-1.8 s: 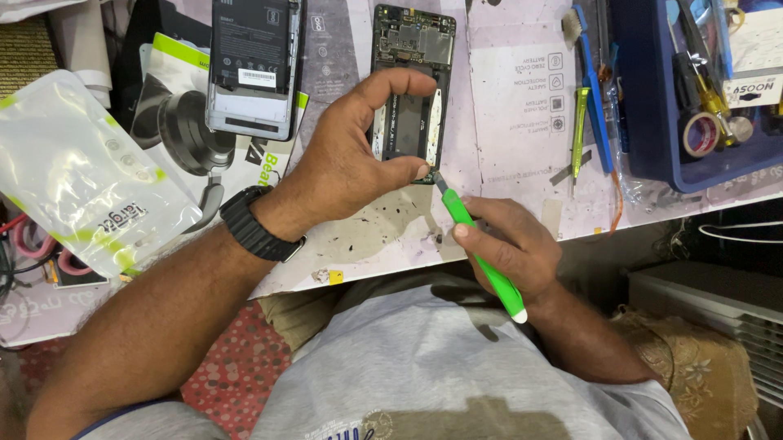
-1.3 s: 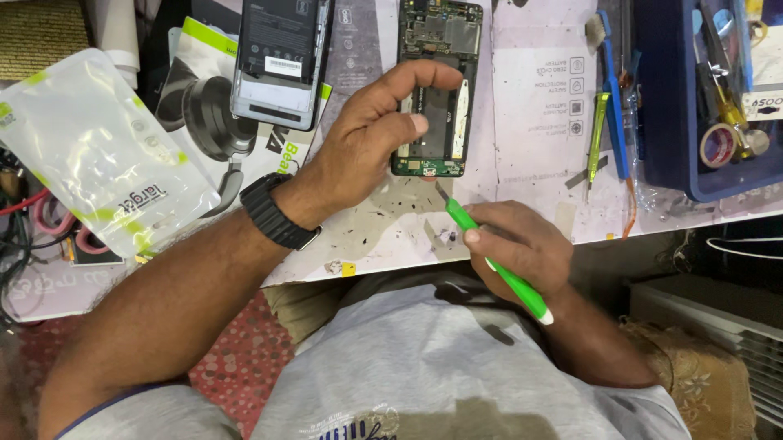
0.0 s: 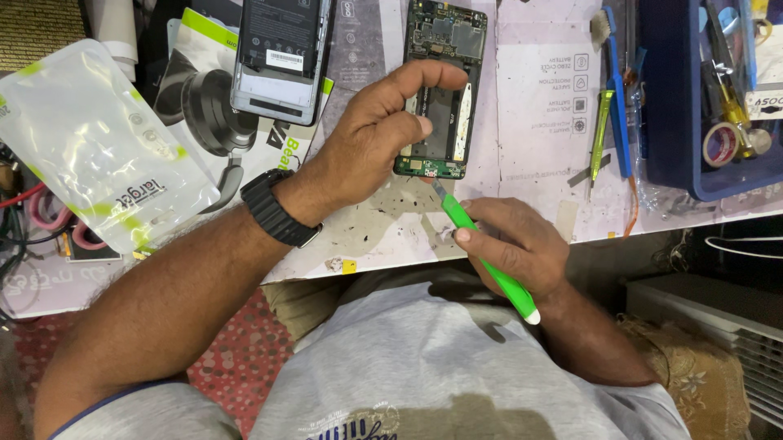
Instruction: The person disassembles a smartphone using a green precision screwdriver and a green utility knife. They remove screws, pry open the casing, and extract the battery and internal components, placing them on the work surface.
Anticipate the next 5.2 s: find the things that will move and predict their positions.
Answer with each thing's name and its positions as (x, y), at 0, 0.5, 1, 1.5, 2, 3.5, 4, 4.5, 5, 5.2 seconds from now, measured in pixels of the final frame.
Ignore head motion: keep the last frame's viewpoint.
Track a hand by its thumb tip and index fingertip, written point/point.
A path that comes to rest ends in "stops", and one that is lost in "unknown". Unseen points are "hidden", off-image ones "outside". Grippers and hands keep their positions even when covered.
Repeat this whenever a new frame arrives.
opened smartphone chassis: (440, 89) (445, 90) (445, 92) (450, 94) (441, 96) (440, 120) (466, 99) (474, 99) (491, 106) (490, 106)
green utility knife: (487, 254) (490, 250) (512, 251) (521, 153) hidden (527, 168) stops
small green circuit board: (429, 169) (433, 169) (442, 155) (437, 157) (423, 167) (271, 70) stops
left hand: (417, 127)/(460, 81) (426, 147)/(463, 97) (429, 165)/(463, 105) (432, 116)/(470, 78) (420, 102)/(464, 74) (426, 150)/(467, 42) (453, 144)/(474, 56) (459, 144)/(479, 79) (456, 149)/(483, 94) (452, 152)/(482, 99)
right hand: (461, 229)/(459, 229) (464, 226)/(466, 224) (490, 217)/(490, 212) (489, 169)/(493, 151) (450, 178)/(455, 167) (520, 19)/(543, 12) unknown

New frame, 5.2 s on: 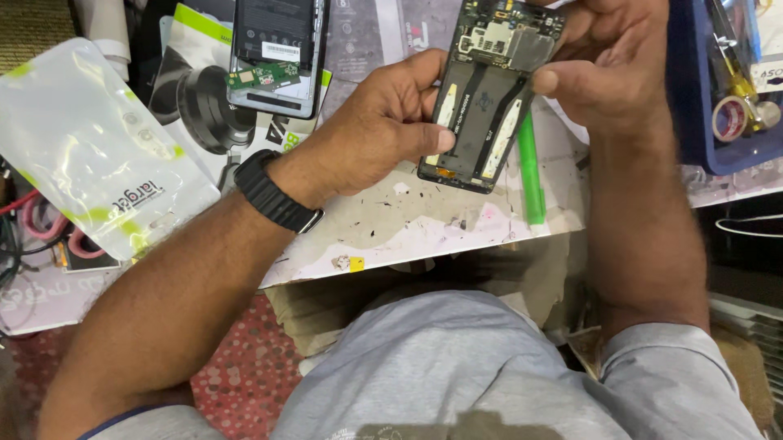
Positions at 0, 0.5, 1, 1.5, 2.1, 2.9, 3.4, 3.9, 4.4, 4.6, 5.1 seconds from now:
opened smartphone chassis: (489, 95) (493, 98) (490, 98) (487, 107) (483, 118) (485, 119) (484, 121) (480, 121) stops
left hand: (453, 143)/(481, 89) (460, 149)/(489, 90) (467, 130)/(499, 80) (461, 137)/(494, 89) (453, 151)/(491, 102) (454, 150)/(490, 100) (456, 153)/(493, 98) (453, 153)/(492, 98) (455, 153)/(490, 103) (454, 150)/(485, 101) (454, 153)/(483, 110)
right hand: (539, 76)/outside (548, 79)/(549, 9) (544, 81)/outside (564, 81)/(533, 22) (549, 83)/(529, 32) (559, 82)/(537, 30) (558, 82)/(536, 36) (551, 81)/(532, 34) (544, 92)/(525, 34) (518, 105)/(500, 35) (495, 84)/(487, 56)

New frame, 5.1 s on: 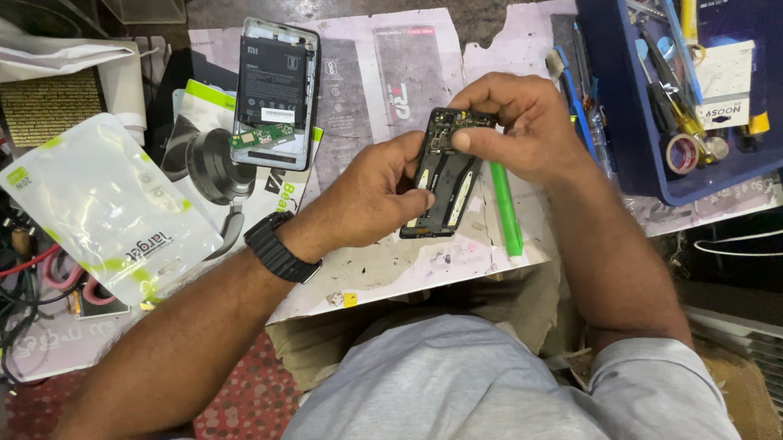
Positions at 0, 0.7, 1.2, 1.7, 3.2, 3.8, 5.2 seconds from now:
left hand: (431, 201)/(453, 161) (431, 186)/(447, 175) (426, 183)/(448, 171) (426, 184)/(447, 173) (424, 187)/(443, 177) (423, 186)/(451, 167) (422, 179)/(441, 164)
right hand: (461, 139)/(452, 116) (465, 148)/(453, 116) (482, 150)/(455, 115) (515, 125)/(459, 115) (524, 145)/(463, 118) (513, 163)/(464, 113) (497, 152)/(465, 110)

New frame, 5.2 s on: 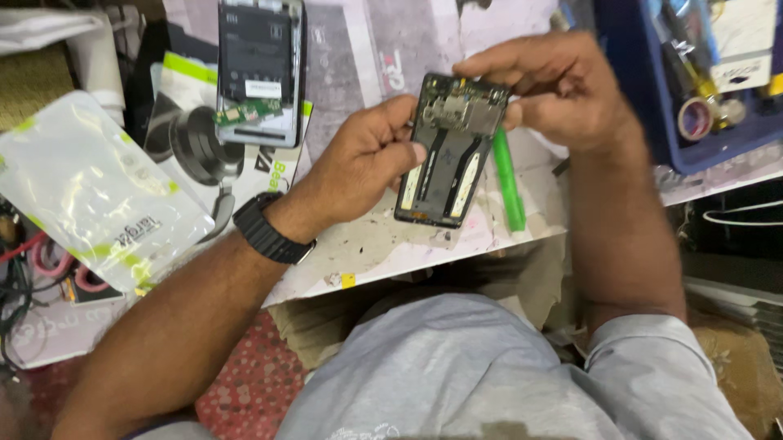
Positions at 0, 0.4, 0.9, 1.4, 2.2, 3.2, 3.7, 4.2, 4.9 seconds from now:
opened smartphone chassis: (450, 150) (451, 144) (453, 145) (452, 148) (452, 150) (414, 148) (421, 140) (427, 146) (392, 136)
left hand: (421, 150)/(442, 133) (415, 148)/(437, 130) (417, 149)/(435, 135) (415, 164)/(451, 116) (421, 165)/(448, 135) (414, 153)/(410, 107) (395, 150)/(384, 119) (403, 141)/(388, 131) outside
right hand: (504, 119)/(470, 70) (500, 108)/(471, 59) (504, 110)/(477, 64) (503, 109)/(468, 64) (459, 117)/(439, 88) (779, 21)/(778, 12) (498, 87)/(502, 88) (493, 89)/(490, 94) (454, 112)/(457, 105)

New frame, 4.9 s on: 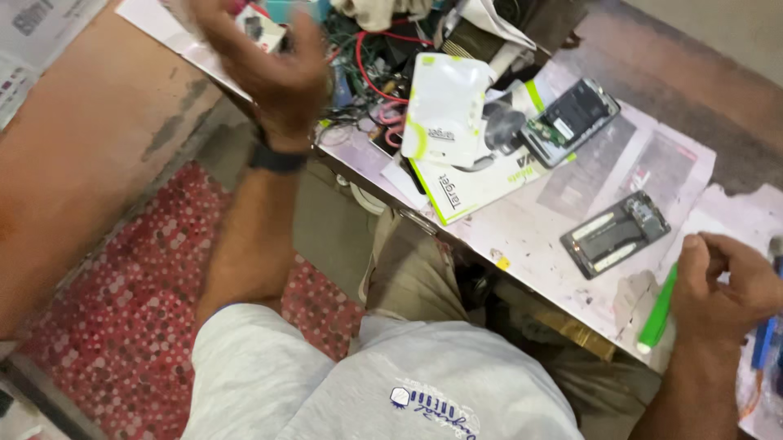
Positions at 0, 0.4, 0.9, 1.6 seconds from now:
clear plastic bottle with white cap: hidden outside (409, 32) outside
left hand: (293, 3)/outside outside unknown
right hand: (694, 243)/(699, 242) (681, 230)/(686, 233) (746, 245)/(751, 252) outside

